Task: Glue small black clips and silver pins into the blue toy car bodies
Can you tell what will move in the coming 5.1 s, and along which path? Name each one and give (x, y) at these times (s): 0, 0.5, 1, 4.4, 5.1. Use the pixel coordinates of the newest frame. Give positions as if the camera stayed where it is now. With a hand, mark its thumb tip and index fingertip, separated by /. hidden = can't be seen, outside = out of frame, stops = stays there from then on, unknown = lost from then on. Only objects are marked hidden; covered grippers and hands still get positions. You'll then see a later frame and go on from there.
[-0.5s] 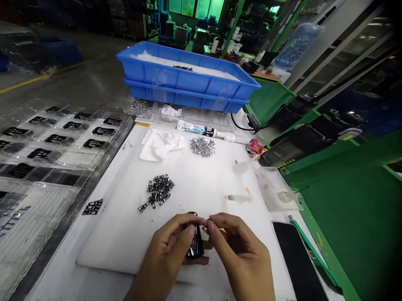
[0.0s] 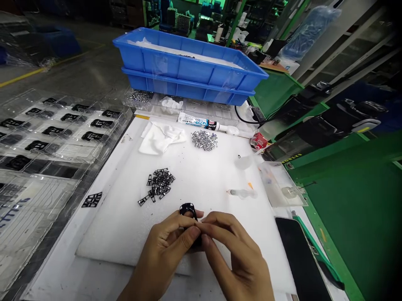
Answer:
blue toy car body: (190, 224) (194, 228) (195, 247) (186, 231) (185, 231)
small silver pin: (199, 226) (209, 231) (195, 223) hidden hidden
left hand: (201, 223)/(209, 226) (205, 223)/(213, 230) (201, 223)/(199, 228) (196, 221)/(199, 226) (194, 220)/(196, 225)
right hand: (209, 237)/(200, 225) (216, 232)/(217, 233) (200, 225)/(202, 226) unknown

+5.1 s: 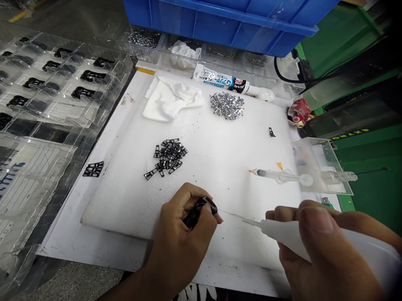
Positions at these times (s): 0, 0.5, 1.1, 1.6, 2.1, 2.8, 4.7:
blue toy car body: (200, 212) (200, 211) (203, 217) stops
thin metal needle tool: (367, 171) (367, 171) outside outside (385, 190) (266, 217) hidden
left hand: (211, 202)/(214, 208) (212, 200)/(214, 208) (218, 206)/(216, 217) (223, 211)/(222, 221) (222, 211)/(221, 218) (219, 211)/(220, 218) (219, 209)/(219, 219)

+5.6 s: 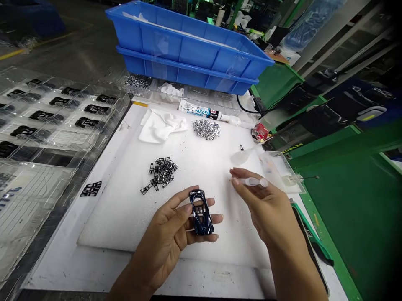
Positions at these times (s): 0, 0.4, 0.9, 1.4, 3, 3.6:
clear syringe with orange tip: (251, 181) (268, 172) (247, 191) (245, 195) (260, 172) (256, 206)
right hand: (238, 175)/(238, 172) (315, 141)/(255, 158) (262, 170)/(243, 185) (264, 172)/(246, 193) (291, 155)/(259, 168) (273, 179)/(255, 202)

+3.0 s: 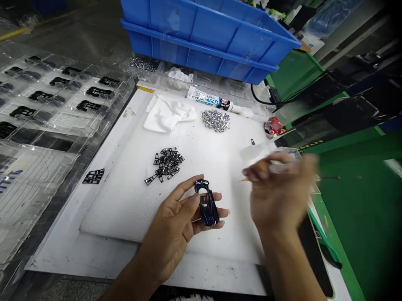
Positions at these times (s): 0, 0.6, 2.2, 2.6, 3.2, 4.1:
blue toy car body: (207, 202) (206, 206) (206, 206) (237, 294) (235, 291) (208, 205)
clear syringe with orange tip: (276, 169) (271, 205) hidden hidden (261, 179) (261, 179)
small black clip: hidden hidden hidden hidden (182, 168) (209, 209)
left hand: (201, 191)/(202, 176) (200, 198)/(205, 175) (202, 195)/(206, 177) outside/(254, 289) outside/(253, 277) (201, 199)/(202, 181)
right hand: (326, 151)/(278, 164) (301, 177)/(279, 202) unknown

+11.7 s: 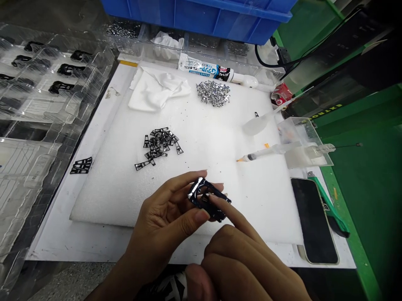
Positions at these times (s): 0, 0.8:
right hand: (198, 255)/(205, 286) (246, 267)/(241, 297)

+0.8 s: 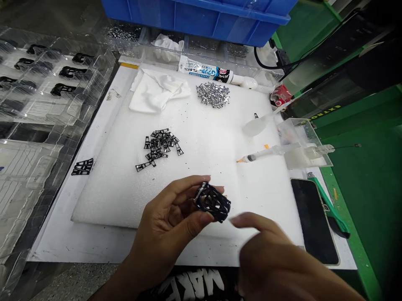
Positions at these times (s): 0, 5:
right hand: (247, 267)/(242, 297) (246, 80)/(246, 83)

